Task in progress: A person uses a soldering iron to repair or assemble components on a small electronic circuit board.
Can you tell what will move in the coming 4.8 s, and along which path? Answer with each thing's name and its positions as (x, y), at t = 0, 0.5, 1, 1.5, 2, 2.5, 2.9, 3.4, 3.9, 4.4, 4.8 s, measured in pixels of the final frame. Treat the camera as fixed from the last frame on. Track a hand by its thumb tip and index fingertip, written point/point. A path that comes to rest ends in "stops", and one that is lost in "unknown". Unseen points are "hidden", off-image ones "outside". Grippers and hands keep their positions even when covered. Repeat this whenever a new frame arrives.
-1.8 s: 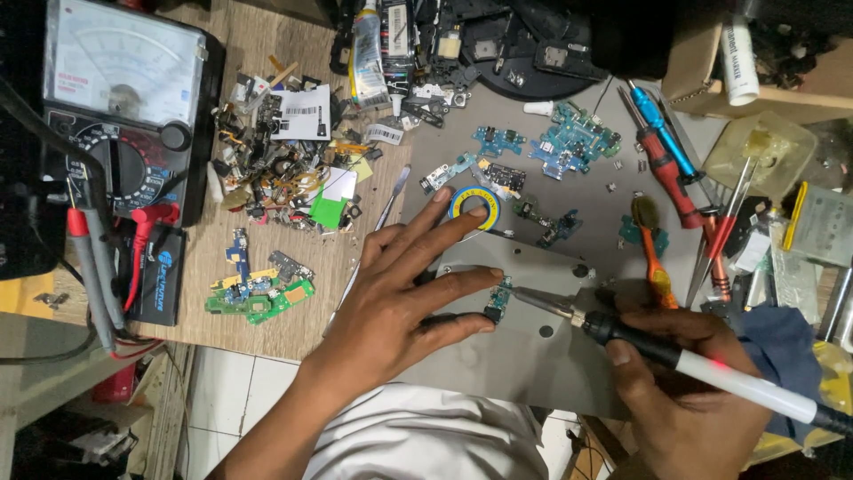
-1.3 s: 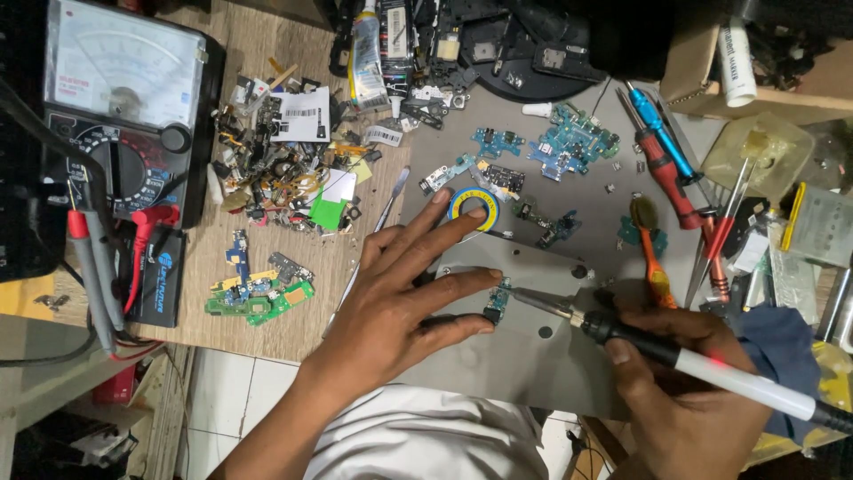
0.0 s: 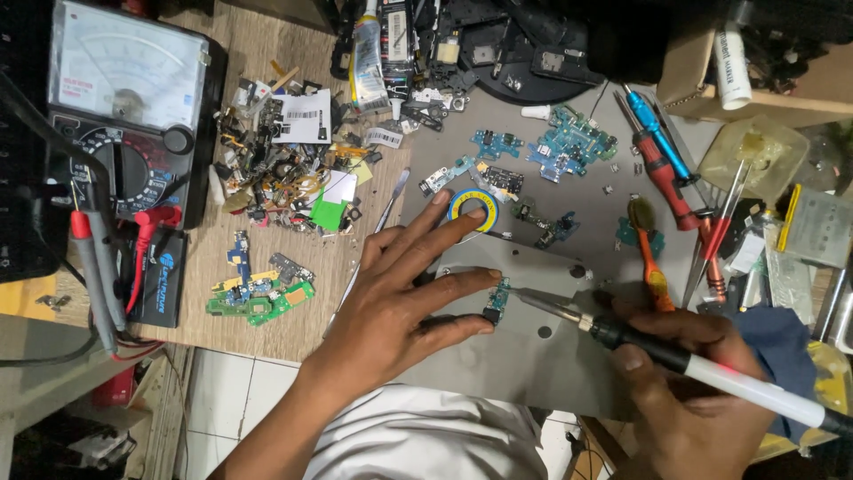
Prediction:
black and white soldering iron: (668, 355) outside outside outside outside outside outside outside outside outside outside
small blue-green circuit board with black jack: (497, 301) (472, 307) (499, 308) (505, 297) (503, 297) (501, 297) (501, 296) (501, 298) (501, 297) (502, 297) (533, 277)
left hand: (489, 327)/(493, 283) (459, 330)/(466, 283) (488, 331)/(494, 288) (492, 321)/(503, 275) (490, 321)/(499, 274) (488, 320)/(498, 271) (489, 319)/(498, 272) (488, 320)/(500, 274) (489, 322)/(500, 273) (490, 321)/(501, 273) (519, 309)/(524, 264)
right hand: (623, 336)/(644, 320) (815, 252)/outside (839, 206)/outside outside outside outside outside outside outside outside (822, 421)/outside

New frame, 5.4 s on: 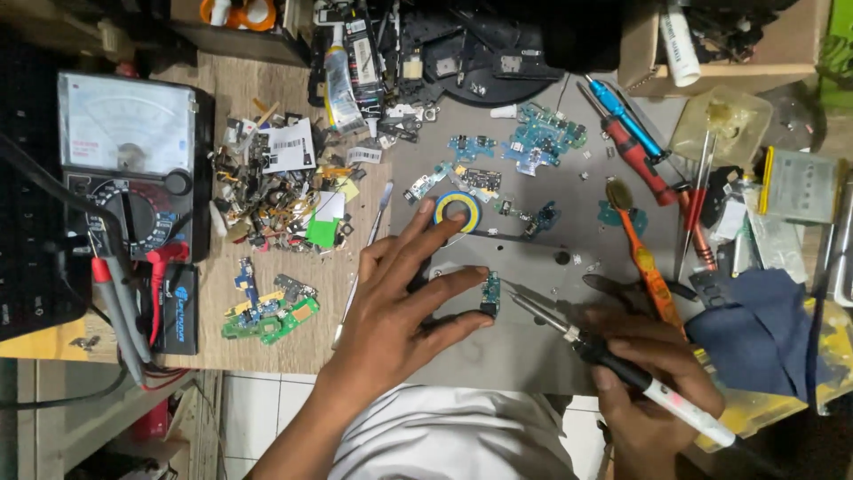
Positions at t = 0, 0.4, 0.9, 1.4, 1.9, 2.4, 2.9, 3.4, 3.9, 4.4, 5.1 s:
black and white soldering iron: (632, 375) (632, 367) (620, 392) (622, 396) (612, 400) (609, 400) (624, 400) (649, 382) (653, 369) (628, 390) (614, 394)
small blue-green circuit board with black jack: (490, 293) (485, 295) (490, 307) (493, 306) (493, 306) (492, 306) (494, 306) (493, 306) (481, 308) (484, 306) (492, 303)
left hand: (492, 319)/(483, 280) (491, 318)/(472, 281) (497, 330)/(477, 294) (500, 330)/(479, 294) (500, 332)/(478, 297) (500, 332)/(478, 298) (503, 332)/(478, 296) (502, 329)/(473, 297) (493, 328)/(463, 298) (495, 327)/(465, 297) (503, 328)/(470, 293)
right hand: (601, 361)/(615, 341) (600, 357)/(616, 334) (591, 380)/(600, 355) (592, 382)/(600, 360) (579, 388)/(587, 368) (578, 389)/(585, 367) (603, 386)/(608, 369) (642, 370)/(648, 365) (648, 386)/(655, 366) (599, 380)/(631, 370) (581, 383)/(594, 366)

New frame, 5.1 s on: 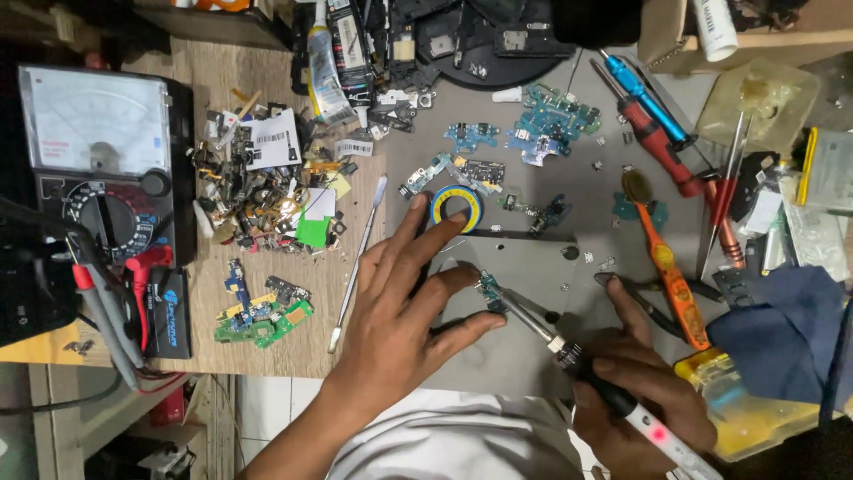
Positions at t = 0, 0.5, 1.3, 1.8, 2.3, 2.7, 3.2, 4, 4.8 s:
right hand: (581, 381)/(597, 365) (581, 376)/(586, 360) (574, 378)/(584, 364) stops

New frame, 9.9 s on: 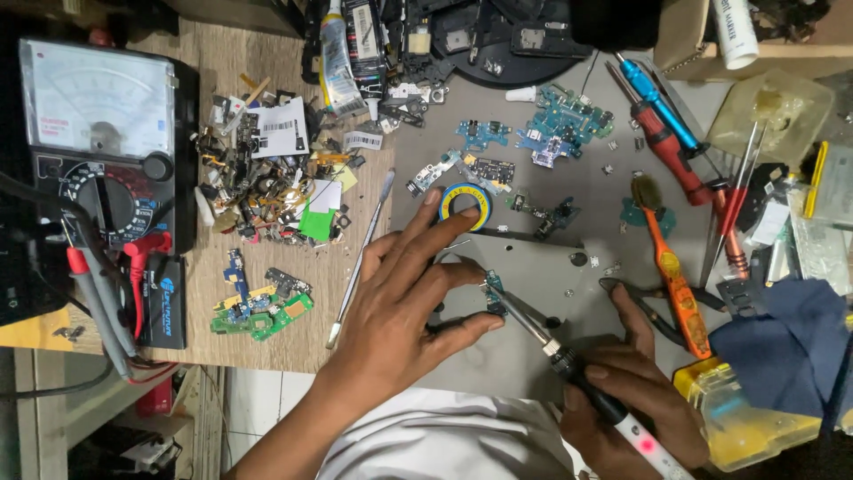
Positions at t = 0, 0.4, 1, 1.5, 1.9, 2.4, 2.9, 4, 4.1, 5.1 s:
black and white soldering iron: (605, 401) (605, 401) (636, 405) (622, 399) (619, 398) (616, 398) (616, 397) (615, 397) (615, 397) (650, 404)
right hand: (574, 390)/(594, 367) (573, 391)/(593, 367) (607, 388)/(617, 373) (584, 377)/(596, 369) (582, 379)/(594, 365) (583, 382)/(596, 365) (584, 384)/(595, 364) (583, 385)/(593, 364) (584, 384)/(595, 364) (611, 397)/(624, 364)

